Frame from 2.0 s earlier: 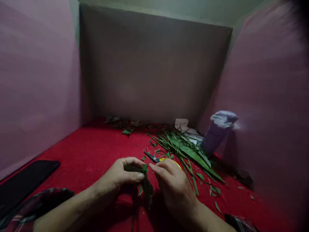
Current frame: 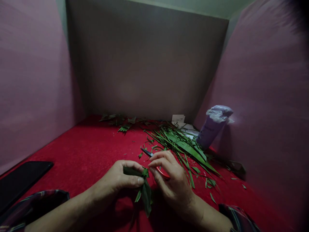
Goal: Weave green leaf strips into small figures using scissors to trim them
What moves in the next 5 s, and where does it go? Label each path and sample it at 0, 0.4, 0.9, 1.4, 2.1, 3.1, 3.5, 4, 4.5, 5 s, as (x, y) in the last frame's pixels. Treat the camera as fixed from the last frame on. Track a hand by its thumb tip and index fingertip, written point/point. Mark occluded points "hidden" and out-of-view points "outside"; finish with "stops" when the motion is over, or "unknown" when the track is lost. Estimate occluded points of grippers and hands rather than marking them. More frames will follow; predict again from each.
woven green leaf figure: (145, 180) (146, 180) (139, 171) (137, 168) (138, 171) (136, 173) (133, 174) (134, 177) (138, 174) (141, 177)
left hand: (146, 182)/(144, 174) (146, 182)/(145, 173) (139, 175)/(140, 164) (138, 166)/(137, 159) (140, 170)/(140, 164) (142, 171)/(140, 164) (141, 172)/(143, 166) (143, 174)/(146, 168) (142, 176)/(142, 165) (145, 177)/(142, 163)
right hand: (154, 169)/(149, 168) (156, 168)/(152, 170) (157, 164)/(154, 169) (148, 176)/(145, 179) (152, 175)/(141, 166) (153, 179)/(140, 168) (155, 180)/(144, 168) (155, 181)/(144, 171) (151, 182)/(141, 170) (150, 172)/(141, 176)

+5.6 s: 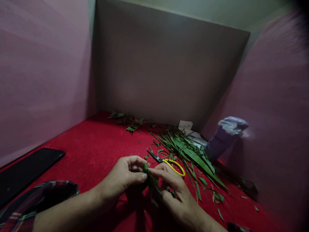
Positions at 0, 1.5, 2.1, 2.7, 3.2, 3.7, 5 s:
woven green leaf figure: (149, 177) (153, 178) (154, 179) stops
left hand: (151, 177)/(148, 168) (155, 183)/(155, 176) (158, 182)/(155, 176) (159, 181)/(156, 177) (160, 179)/(157, 173) (161, 174)/(156, 172) (158, 180)/(155, 167)
right hand: (159, 187)/(146, 174) (156, 175)/(154, 181) (158, 174)/(157, 180) (157, 173)/(159, 181) (156, 171)/(159, 180) (157, 171)/(157, 180) (158, 170)/(161, 176)

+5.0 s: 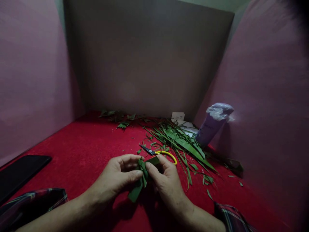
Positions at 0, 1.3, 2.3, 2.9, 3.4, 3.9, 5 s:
woven green leaf figure: (143, 173) (142, 163) (143, 176) (142, 181) stops
left hand: (145, 173)/(144, 161) (136, 164)/(132, 164) (136, 174)/(141, 155) (138, 168)/(139, 159) (140, 172)/(132, 173) (140, 171)/(135, 175) (141, 169)/(137, 174)
right hand: (147, 163)/(150, 168) (150, 159)/(153, 161) (156, 155)/(151, 157) (149, 169)/(151, 176) (148, 172)/(149, 179) (148, 172)/(147, 178) (148, 172)/(145, 177)

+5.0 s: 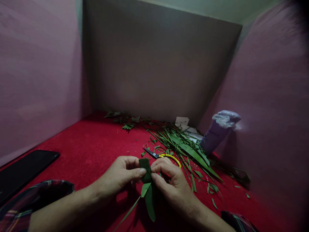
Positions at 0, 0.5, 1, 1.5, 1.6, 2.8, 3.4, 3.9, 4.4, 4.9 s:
woven green leaf figure: (147, 182) (147, 182) (146, 180) (143, 175) (140, 173) (140, 170) (140, 170) (140, 168) (142, 167) (143, 171)
yellow and red handled scissors: (158, 157) (158, 157) (158, 157) (158, 157) (159, 157) (148, 150) stops
long narrow leaf strip with pointed stem: hidden hidden hidden (169, 201) (169, 201) (169, 201) (169, 197) (162, 187) (154, 177) (147, 166)
left hand: (148, 171)/(143, 175) (151, 173)/(146, 178) (150, 171)/(145, 177) (144, 164)/(137, 171) (142, 161)/(136, 168) (140, 158)/(135, 166) (141, 160)/(134, 167) (141, 158)/(135, 165) (144, 156)/(139, 163) (145, 161)/(138, 167)
right hand: (154, 174)/(151, 179) (153, 171)/(154, 180) (152, 172)/(154, 180) (175, 145)/(172, 153) (171, 154)/(170, 159) (176, 165)/(173, 165) (173, 163)/(172, 164) (173, 158)/(169, 158) (161, 166)/(156, 168) (152, 173)/(146, 176)

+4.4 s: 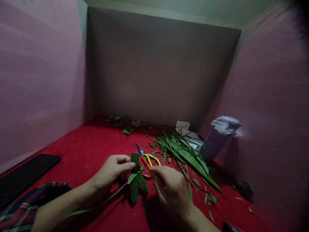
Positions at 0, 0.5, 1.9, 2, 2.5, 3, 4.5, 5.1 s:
woven green leaf figure: (135, 174) (136, 178) (140, 181) (140, 181) (141, 184) (140, 187) (139, 183) (140, 183)
long narrow leaf strip with pointed stem: (145, 185) (138, 174) (142, 179) (142, 179) (144, 173) hidden (140, 179) (141, 178)
left hand: (138, 163)/(133, 169) (139, 169)/(132, 174) (143, 177)/(138, 181) (143, 176)/(138, 180) (142, 177)/(139, 179) (143, 179)/(143, 178) (141, 177)/(140, 178) (142, 178)/(138, 179)
right hand: (155, 174)/(149, 176) (145, 180)/(139, 183) (147, 185)/(144, 189) (147, 185)/(143, 189) (149, 180)/(145, 180) (147, 179)/(147, 184) (148, 182)/(145, 184) (149, 181)/(146, 182)

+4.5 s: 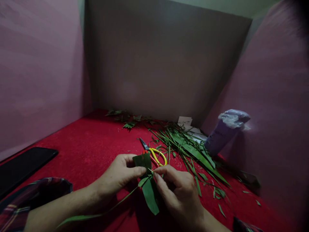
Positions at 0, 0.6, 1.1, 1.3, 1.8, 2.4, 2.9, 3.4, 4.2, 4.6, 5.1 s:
left hand: (150, 170)/(148, 172) (151, 171)/(146, 172) (151, 172)/(147, 172) (150, 169)/(142, 175) (151, 168)/(139, 174) (149, 168)/(143, 175) (150, 169)/(140, 175) (151, 171)/(142, 176) (151, 170)/(142, 174) (151, 172)/(140, 178) (150, 174)/(141, 180)
right hand: (157, 176)/(154, 178) (158, 175)/(154, 176) (158, 176)/(154, 177) (157, 175)/(153, 177) (156, 176)/(152, 177) (157, 175)/(152, 176) (156, 176)/(151, 180) (155, 176)/(153, 183) (156, 174)/(153, 178) (157, 173)/(156, 180) (158, 172)/(159, 183)

